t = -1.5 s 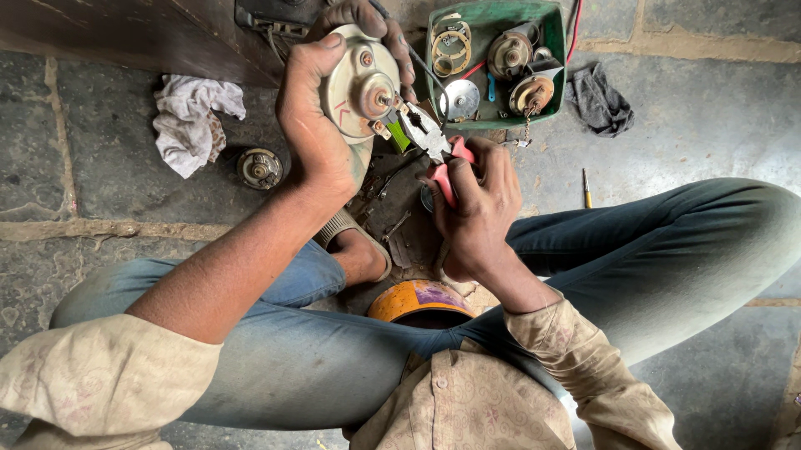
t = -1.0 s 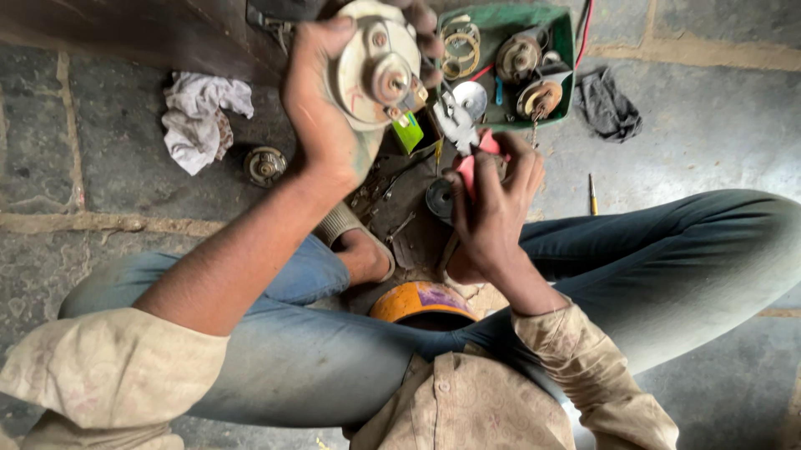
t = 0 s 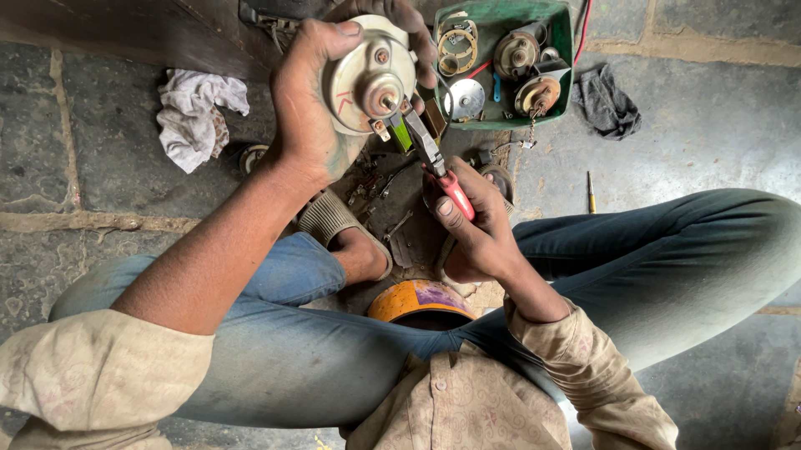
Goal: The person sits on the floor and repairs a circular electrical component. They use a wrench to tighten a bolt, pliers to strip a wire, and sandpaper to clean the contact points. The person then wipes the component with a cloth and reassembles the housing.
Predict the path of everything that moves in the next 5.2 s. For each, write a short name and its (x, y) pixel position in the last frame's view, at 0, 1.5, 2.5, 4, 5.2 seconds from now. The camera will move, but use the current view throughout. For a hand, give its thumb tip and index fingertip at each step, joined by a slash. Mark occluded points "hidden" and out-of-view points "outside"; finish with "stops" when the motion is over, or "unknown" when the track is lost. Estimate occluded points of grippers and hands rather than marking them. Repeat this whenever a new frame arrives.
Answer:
cream round horn housing: (370, 76) (326, 57) (319, 94) (364, 123) (342, 105)
red-handled pliers: (437, 166) (537, 167) (512, 207) stops
reddish sandpaper strip: hidden hidden outside (430, 147) (411, 136)
left hand: (346, 30)/(412, 31) outside (280, 39)/(342, 31) (357, 85)/(385, 67) (317, 65)/(344, 43)
right hand: (435, 206)/(429, 184) (529, 142)/(537, 149) outside (419, 178)/(415, 175) (401, 174)/(384, 152)

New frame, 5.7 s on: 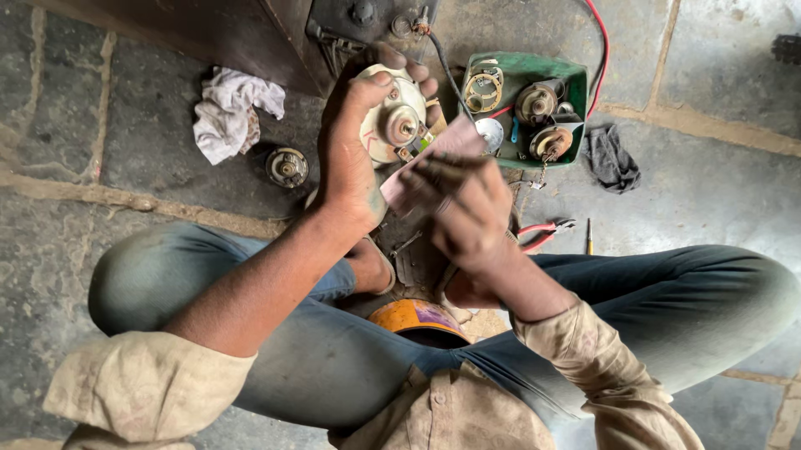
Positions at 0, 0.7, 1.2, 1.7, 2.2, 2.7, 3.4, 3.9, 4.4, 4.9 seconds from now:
cream round horn housing: (392, 117) (392, 118) (397, 123) (406, 122) (413, 128) (415, 133) (410, 104) (397, 127) (357, 159) (368, 175)
reddish sandpaper strip: (432, 162) (437, 159) (439, 155) (493, 136) (468, 148) (469, 149) (480, 135) (420, 264) stops
dark grey cloth: (612, 157) (612, 157) (612, 157) (612, 157) (612, 157) (612, 157) (612, 157) (606, 147) (652, 81) (528, 206)
left hand: (378, 81)/(396, 64) (374, 79)/(396, 62) (383, 85)/(408, 70) (389, 70)/(410, 77) (407, 86)/(416, 100) (410, 85)/(424, 103) (355, 61)/(413, 77) (367, 90)/(391, 99) (327, 107)/(376, 74) (338, 128)/(424, 68)
right hand: (427, 193)/(412, 165) (441, 175)/(428, 159) (452, 173)/(435, 152) (489, 138)/(492, 126) (427, 183)/(445, 184) (415, 187)/(435, 186) (490, 157)/(473, 135) (594, 142)/(635, 142) (698, 57)/(701, 58) (564, 182)/(536, 170)

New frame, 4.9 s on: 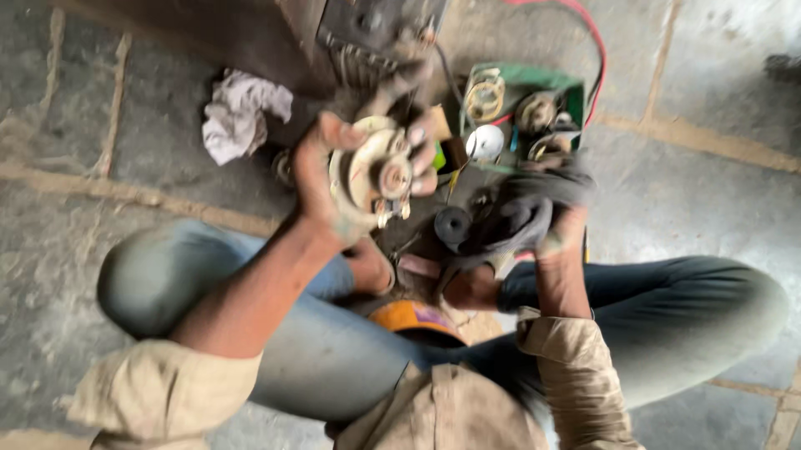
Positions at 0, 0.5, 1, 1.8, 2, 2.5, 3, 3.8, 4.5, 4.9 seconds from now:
cream round horn housing: (373, 172) (375, 173) (462, 184) (409, 195) (402, 183) (399, 173) (394, 167) (384, 157) (357, 128) (385, 144)
dark grey cloth: (526, 212) (484, 253) (500, 214) (468, 246) (508, 241) (415, 271) (426, 246) (418, 248) (582, 189) (582, 189)
left hand: (347, 127)/(429, 74) (352, 134)/(427, 85) (475, 205)/(470, 164) (429, 146)/(448, 145) (405, 121)/(443, 135) (399, 107)/(422, 104) (387, 119)/(423, 121) (357, 87)/(391, 84) (319, 86)/(358, 96) (350, 95)/(407, 67)
right hand: (561, 189)/(534, 177) (470, 220)/(455, 231) (528, 179)/(487, 178) (434, 236)/(451, 184) (468, 245)/(471, 209) (381, 286)/(378, 262) (411, 294)/(410, 250) (384, 241)/(368, 208) (485, 210)/(490, 201) (415, 279)/(414, 250)

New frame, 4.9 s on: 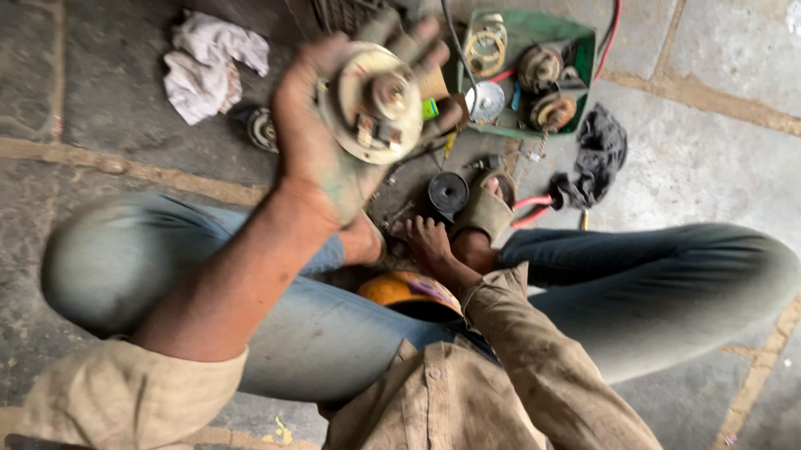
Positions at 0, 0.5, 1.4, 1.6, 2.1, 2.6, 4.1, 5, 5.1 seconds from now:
cream round horn housing: (373, 103) (389, 108) (369, 110) (370, 116) (371, 131) (378, 131) (368, 121) (361, 122) (361, 116)
reddish sandpaper strip: (400, 234) (472, 118) hidden hidden hidden hidden hidden hidden hidden
left hand: (329, 40)/(399, 6) (362, 63)/(420, 15) (304, 17)/(385, 67) (317, 29)/(384, 62) (325, 40)/(372, 86) (336, 47)/(370, 37) (302, 29)/(364, 48) (294, 38)/(341, 99) (312, 36)/(349, 78)
right hand: (408, 249)/(406, 219) (482, 149)/(472, 123) (403, 206)/(388, 166) (415, 209)/(408, 172) (378, 201)/(381, 165) (405, 184)/(403, 165) (420, 167)/(430, 142) (385, 183)/(386, 161) (386, 183)/(386, 163)

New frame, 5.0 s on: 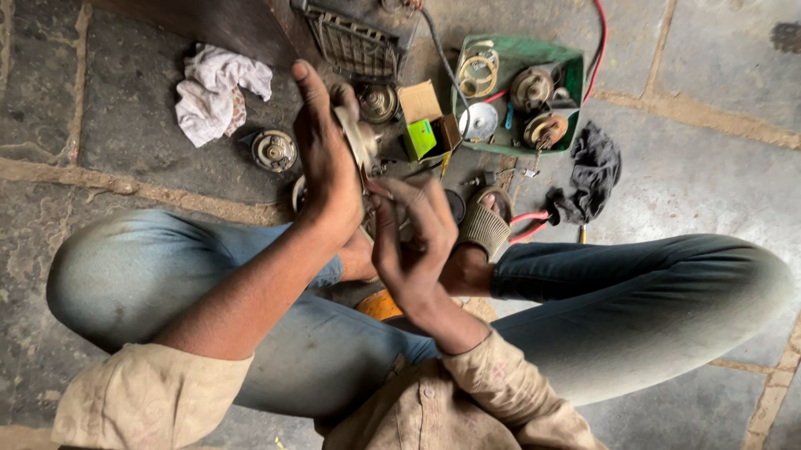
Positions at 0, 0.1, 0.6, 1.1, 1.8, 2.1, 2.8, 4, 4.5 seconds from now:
cream round horn housing: (357, 141) (356, 136) (364, 132) (364, 142) (358, 134) (352, 135) (368, 123) (325, 116) (325, 121)
reddish sandpaper strip: (368, 181) (377, 177) (389, 189) (404, 183) (370, 200) (389, 184) (411, 156) (479, 145) (464, 165)
left hand: (293, 66)/(338, 120) (309, 64)/(346, 101) (345, 93)/(391, 64) (339, 100)/(442, 54) (319, 67)/(365, 104) (335, 66)/(392, 28) (342, 107)/(369, 96) (291, 65)/(333, 45) (302, 87)/(353, 52)
right hand: (379, 198)/(379, 178) (380, 199)/(379, 179) (391, 188)/(387, 178) (405, 186)/(396, 172) (377, 197)/(371, 187) (396, 189)/(388, 180) (407, 170)/(396, 157) (475, 140)/(481, 134) (593, 120)/(593, 145)

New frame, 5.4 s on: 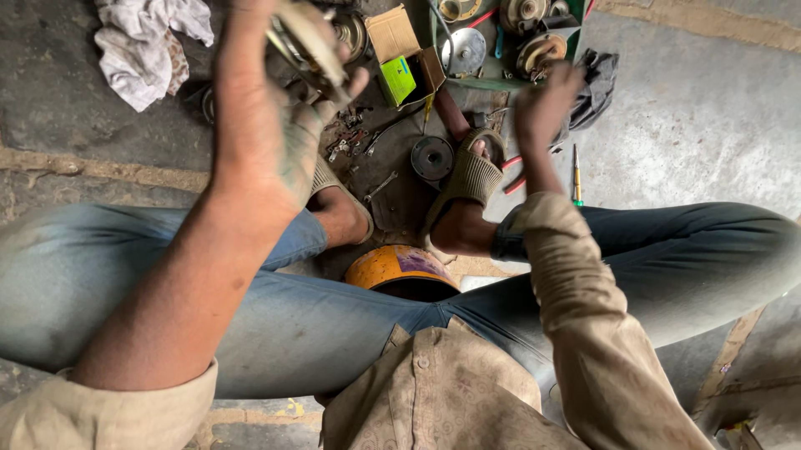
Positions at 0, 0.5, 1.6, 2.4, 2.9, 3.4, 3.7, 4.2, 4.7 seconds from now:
cream round horn housing: (307, 48) (383, 123) hidden (395, 158) (395, 158) (395, 158) (395, 158) hidden hidden
round metal horn assembly with dark rim: (208, 105) (208, 105) (208, 105) (228, 106) (231, 99) (213, 34) (211, 62) (308, 78) (320, 86)
small metal wrench: (380, 186) (380, 186) (380, 186) (380, 186) (380, 186) (380, 186) (379, 185) (364, 122) (372, 133)
rusty copper-colored horn part: (541, 55) (541, 55) (560, 57) hidden hidden (548, 69) stops
left hand: outside/(307, 17) (425, 140)/(384, 101) (419, 166)/(412, 126) (248, 67)/(170, 93) (243, 54)/(168, 61) (207, 20)/outside (241, 64)/outside (352, 99)/(294, 19) (372, 110)/(305, 25)
right hand: (533, 74)/(548, 44) (400, 164)/(425, 91) (534, 30)/(565, 26) (507, 15)/outside outside (364, 211)/(346, 195) (376, 197)/(357, 173) (376, 129)/(370, 124) (368, 139)/(362, 140)

